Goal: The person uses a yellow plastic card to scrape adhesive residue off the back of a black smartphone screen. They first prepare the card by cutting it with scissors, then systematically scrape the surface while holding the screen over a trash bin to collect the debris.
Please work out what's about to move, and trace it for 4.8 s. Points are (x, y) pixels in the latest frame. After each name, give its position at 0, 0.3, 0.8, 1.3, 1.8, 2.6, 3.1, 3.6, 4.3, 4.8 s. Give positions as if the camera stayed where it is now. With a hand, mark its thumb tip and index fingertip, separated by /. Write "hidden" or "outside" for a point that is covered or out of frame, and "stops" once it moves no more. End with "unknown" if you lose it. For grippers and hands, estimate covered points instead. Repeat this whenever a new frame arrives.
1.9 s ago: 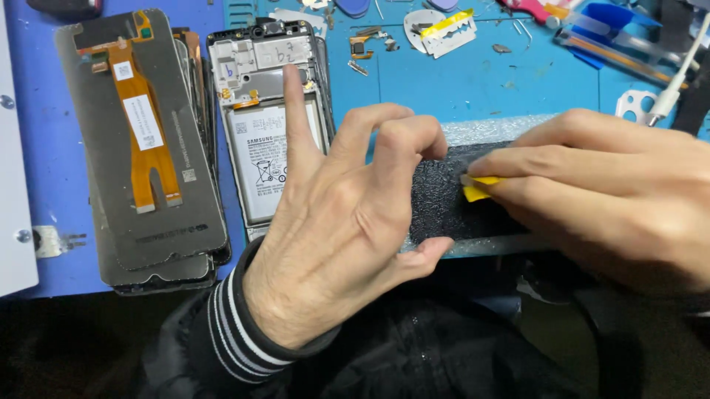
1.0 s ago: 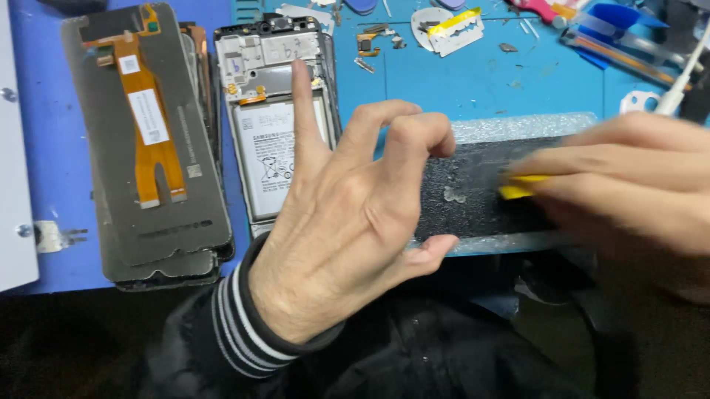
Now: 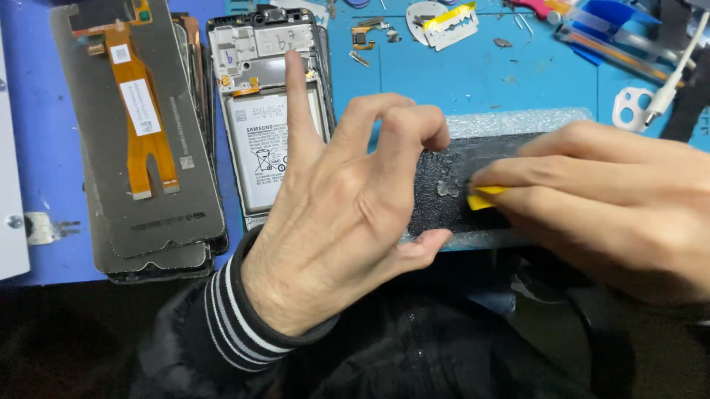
yellow-edged scraper blade: (481, 197) (492, 195) (592, 189) (475, 207) (565, 203) (481, 213) (564, 204) (464, 219) (470, 224) (565, 211)
left hand: (444, 228)/(441, 129) (442, 224)/(438, 126) (446, 226)/(435, 130) (442, 224)/(431, 128) (443, 218)/(432, 136) (441, 214)/(428, 132) (441, 214)/(426, 132) (441, 212)/(431, 130) stops
right hand: (530, 216)/(516, 198) (532, 215)/(519, 192) (617, 207)/(608, 195) (517, 219)/(508, 204) (585, 220)/(570, 206) (518, 225)/(508, 208) (585, 225)/(570, 212) (558, 245)/(541, 225) (509, 250)/(493, 224) (570, 237)/(562, 216)

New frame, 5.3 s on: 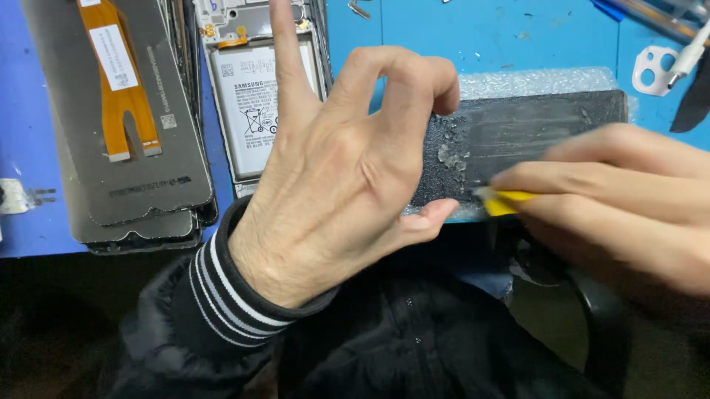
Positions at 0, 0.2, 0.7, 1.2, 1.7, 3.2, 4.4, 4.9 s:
yellow-edged scraper blade: (530, 198) (512, 199) (557, 176) (464, 174) (589, 128) (547, 129) (504, 130) (590, 123)
left hand: (451, 183)/(447, 92) (477, 177)/(451, 94) (463, 174)/(447, 91) (462, 182)/(447, 85) (454, 180)/(465, 100) (446, 178)/(457, 96) (447, 194)/(461, 105) (478, 193)/(462, 100)

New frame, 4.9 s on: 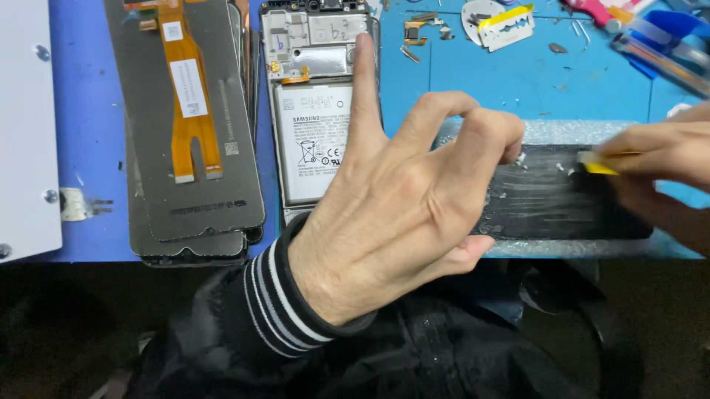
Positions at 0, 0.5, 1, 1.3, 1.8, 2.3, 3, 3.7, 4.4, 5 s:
yellow-edged scraper blade: (599, 163) (548, 172) (532, 160) (562, 163) (586, 160) (520, 159) (574, 161) (615, 169) (617, 166) (530, 158)
left hand: (514, 221)/(498, 140) (489, 221)/(499, 141) (506, 221)/(499, 145) (505, 222)/(502, 143) (502, 222)/(494, 151) (491, 224)/(497, 153) (489, 223)/(487, 151) (498, 225)/(491, 128) (478, 219)/(468, 87) (476, 245)/(458, 116)
right hand: (614, 185)/(594, 179) (580, 192)/(561, 186) (576, 182)/(567, 168) (609, 178)/(578, 175) (599, 186)/(586, 175) (588, 182)/(568, 172) (588, 180)/(576, 176) (624, 188)/(606, 185) (618, 178)/(613, 166) (548, 183)/(536, 163)

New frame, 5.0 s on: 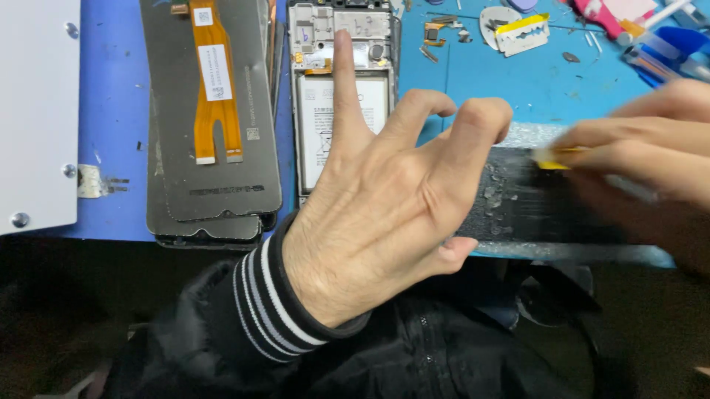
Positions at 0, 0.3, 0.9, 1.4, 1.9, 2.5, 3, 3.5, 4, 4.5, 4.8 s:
yellow-edged scraper blade: (552, 158) (545, 167) (527, 167) (519, 164) (585, 169) (589, 179) (494, 170) (618, 177) (505, 173) (559, 175) (581, 181)
left hand: (513, 230)/(493, 108) (509, 245)/(498, 98) (485, 231)/(495, 122) (482, 244)/(501, 98) (505, 235)/(503, 84) (518, 231)/(501, 115) (474, 224)/(491, 130) (510, 222)/(490, 120) (478, 224)/(489, 131) (488, 226)/(486, 137) (506, 227)/(493, 135)
right hand: (568, 185)/(559, 164) (573, 186)/(555, 178) (547, 193)/(533, 178) (564, 184)/(554, 168) (587, 187)/(579, 173) (595, 193)/(580, 182) (541, 192)/(528, 183) (608, 200)/(601, 189) (541, 186)/(534, 178) (590, 187)/(573, 184) (602, 204)/(584, 203)

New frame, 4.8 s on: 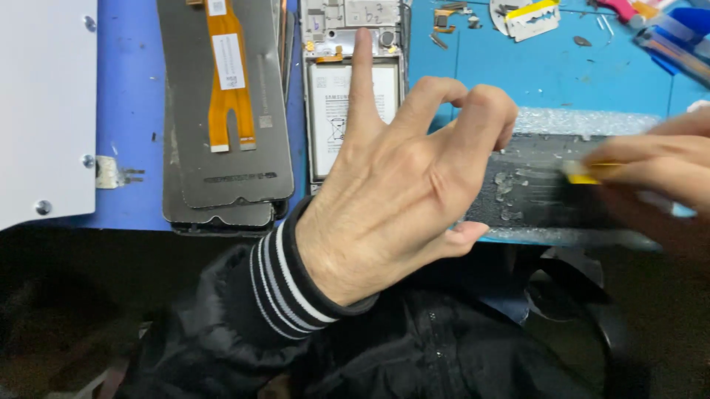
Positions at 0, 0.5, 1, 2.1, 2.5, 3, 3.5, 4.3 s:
yellow-edged scraper blade: (581, 173) (547, 181) (526, 186) (580, 192) (616, 181) (527, 208) (574, 207) (529, 214)
left hand: (511, 212)/(496, 122) (514, 212)/(491, 122) (514, 208)/(497, 125) (515, 212)/(486, 132) (511, 203)/(488, 127) (528, 216)/(498, 128) (526, 220)/(491, 132) (513, 209)/(486, 131)
right hand: (603, 195)/(584, 194) (570, 198)/(559, 193) (565, 206)/(563, 197) (585, 222)/(579, 203) (614, 212)/(608, 203) (566, 238)/(551, 216) (599, 233)/(583, 214) (569, 242)/(549, 220)

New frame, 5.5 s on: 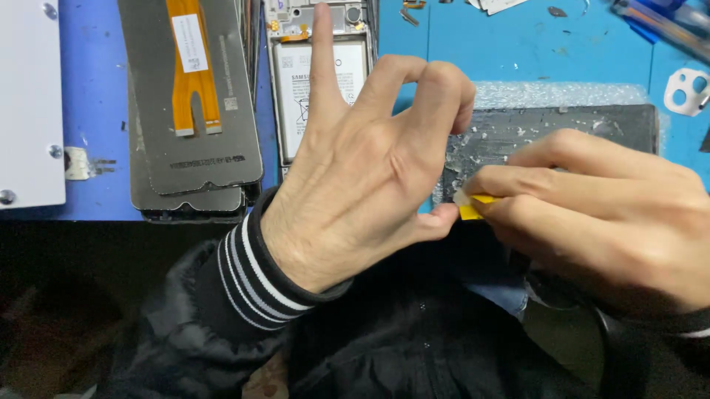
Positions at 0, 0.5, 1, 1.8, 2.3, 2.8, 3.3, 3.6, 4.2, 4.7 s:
yellow-edged scraper blade: (472, 206) (574, 183) (525, 198) (569, 185) (608, 176) (524, 200) (614, 164) (608, 151) (627, 154) (502, 156)
left hand: (467, 189)/(453, 113) (452, 163)/(453, 119) (462, 171)/(462, 115) (460, 196)/(454, 114) (461, 204)/(454, 125) (458, 208)/(456, 110) (462, 208)/(457, 115) (463, 202)/(456, 126) (466, 200)/(459, 134) (464, 207)/(454, 140)
right hand: (525, 244)/(501, 217) (568, 216)/(564, 202) (549, 225)/(529, 206) (604, 213)/(591, 191) (627, 206)/(608, 189) (588, 227)/(566, 203) (623, 195)/(612, 176) (609, 182)/(602, 175) (618, 181)/(617, 164) (545, 173)/(538, 168)

